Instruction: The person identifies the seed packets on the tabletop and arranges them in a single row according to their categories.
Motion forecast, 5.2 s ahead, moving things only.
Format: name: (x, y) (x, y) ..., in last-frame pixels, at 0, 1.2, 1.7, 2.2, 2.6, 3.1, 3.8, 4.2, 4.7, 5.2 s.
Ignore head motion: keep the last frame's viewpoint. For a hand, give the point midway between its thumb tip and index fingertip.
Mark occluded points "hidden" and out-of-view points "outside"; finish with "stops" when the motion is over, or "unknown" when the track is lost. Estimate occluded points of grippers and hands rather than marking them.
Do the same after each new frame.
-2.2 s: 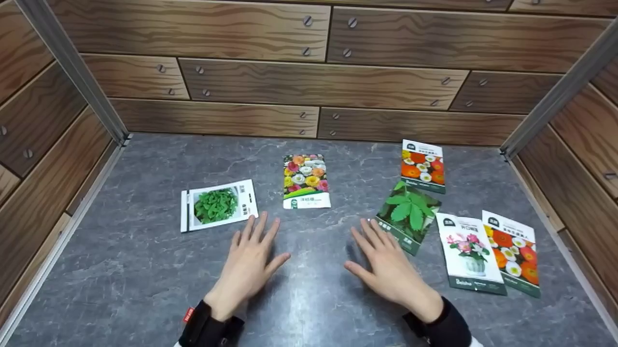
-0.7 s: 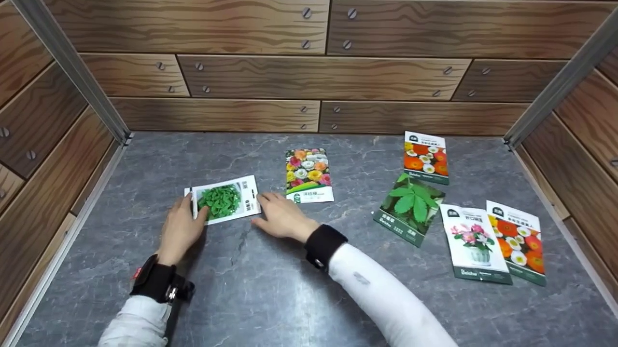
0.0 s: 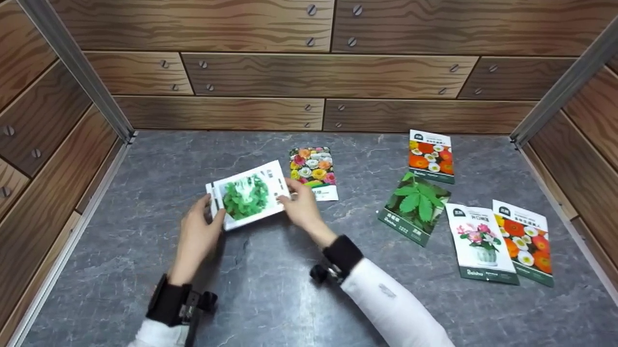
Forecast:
white seed packet with green mint leaves: (248, 196) (279, 211) (277, 216) (271, 238) (276, 243) (275, 244) (249, 239) (234, 236) stops
left hand: (227, 206) (265, 210) (263, 215) (265, 245) (270, 248) (283, 252) (256, 246) (242, 244) (241, 244) (246, 223)
right hand: (290, 194) (317, 200) (314, 204) (300, 236) (302, 246) (300, 256) (273, 251) (260, 248) (258, 247) (266, 235)

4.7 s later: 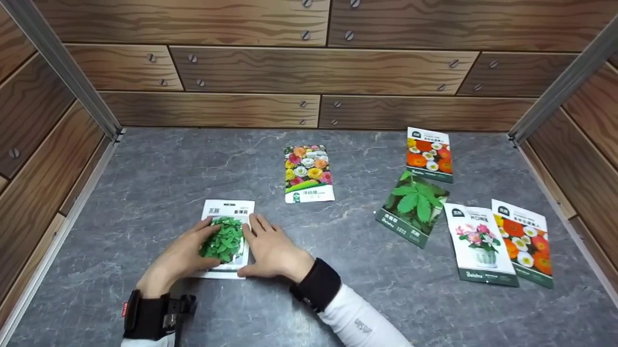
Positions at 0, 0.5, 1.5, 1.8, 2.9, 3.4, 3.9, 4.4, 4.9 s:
seed packet with multicolored flowers: (308, 173) (308, 173) (308, 173) (308, 173) (305, 180) (316, 183) (316, 194) (310, 201) (305, 212)
left hand: (234, 246) (239, 225) (292, 218) (308, 210) (300, 192) (303, 202) (301, 203) (291, 204) (290, 210)
right hand: (252, 249) (260, 237) (328, 219) (333, 208) (332, 194) (345, 192) (351, 198) (345, 196) (338, 210)

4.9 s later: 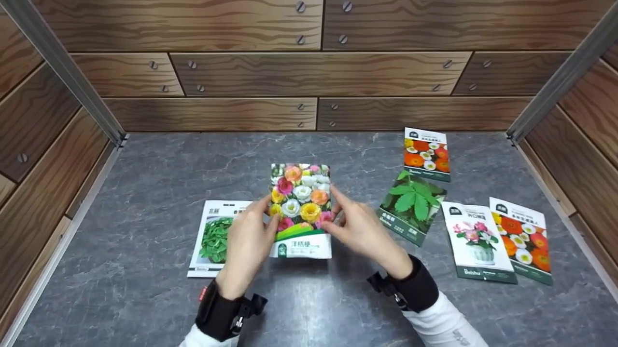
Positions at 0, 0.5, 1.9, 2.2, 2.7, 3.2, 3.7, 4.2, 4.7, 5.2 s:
seed packet with multicolored flowers: (300, 210) (302, 235) (291, 241) (288, 241) (283, 241) (278, 240) (275, 241) stops
dark green seed packet with mimosa leaf: (411, 206) (411, 206) (411, 206) (411, 206) (411, 206) (411, 206) (411, 206) (411, 206) (410, 206) (378, 208)
left hand: (287, 209) (296, 243) (295, 251) (293, 252) (288, 252) (283, 251) (279, 251) (292, 234) (314, 233) (330, 233)
right hand: (334, 209) (331, 239) (314, 258) (311, 260) (308, 261) (304, 260) (302, 260) (330, 239) (408, 220) (381, 234)

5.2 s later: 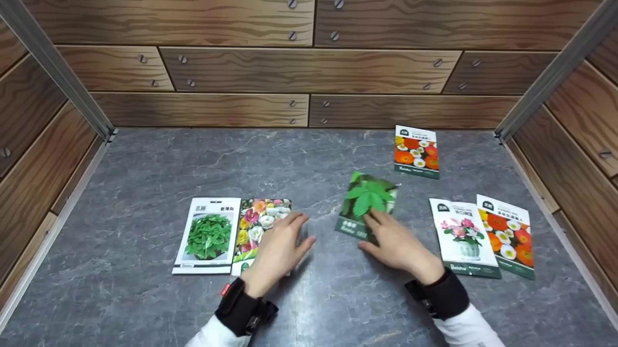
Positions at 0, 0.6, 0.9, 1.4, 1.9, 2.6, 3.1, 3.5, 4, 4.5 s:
dark green seed packet with mimosa leaf: (368, 204) (350, 212) (346, 213) (346, 204) (336, 208) (320, 230) (324, 235) (321, 242) stops
left hand: (320, 229) (344, 232) (344, 231) (339, 228) (321, 216) (308, 234) (313, 244) (323, 257) stops
right hand: (370, 230) (371, 225) (369, 219) (378, 214) (370, 214) (352, 236) (353, 247) (347, 253) stops

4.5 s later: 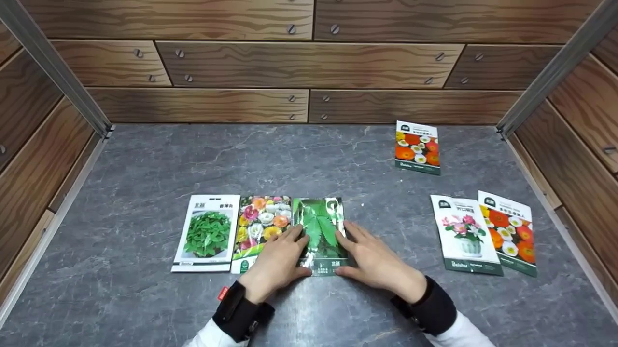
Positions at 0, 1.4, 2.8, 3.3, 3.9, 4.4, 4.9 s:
white seed packet with pink lotus: (465, 234) (465, 234) (427, 228) (394, 224) (394, 216) (382, 217) (375, 224)
left hand: (319, 256) (320, 252) (361, 231) (387, 232) (384, 222) (365, 211) (360, 219)
right hand: (344, 253) (346, 246) (438, 230) (410, 222) (417, 208) (407, 214) (400, 224)

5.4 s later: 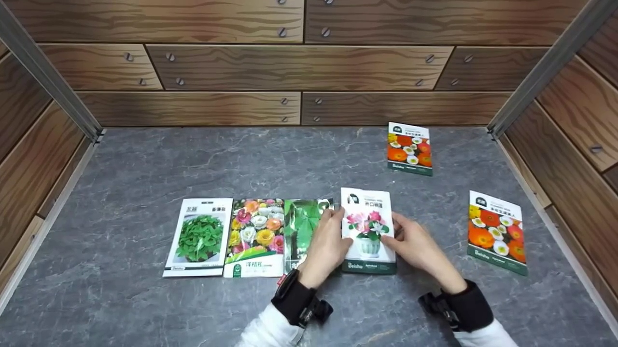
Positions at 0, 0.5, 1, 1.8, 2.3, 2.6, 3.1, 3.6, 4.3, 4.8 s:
seed packet with orange poppies: (497, 232) (497, 232) (497, 232) (497, 232) (497, 232) (497, 232) (497, 232) (497, 230) (442, 225) (444, 218)
left hand: (352, 227) (360, 243) (370, 251) (366, 250) (365, 250) (365, 250) (367, 239) (387, 233) (428, 241) (425, 226)
right hand: (392, 229) (389, 237) (382, 246) unknown

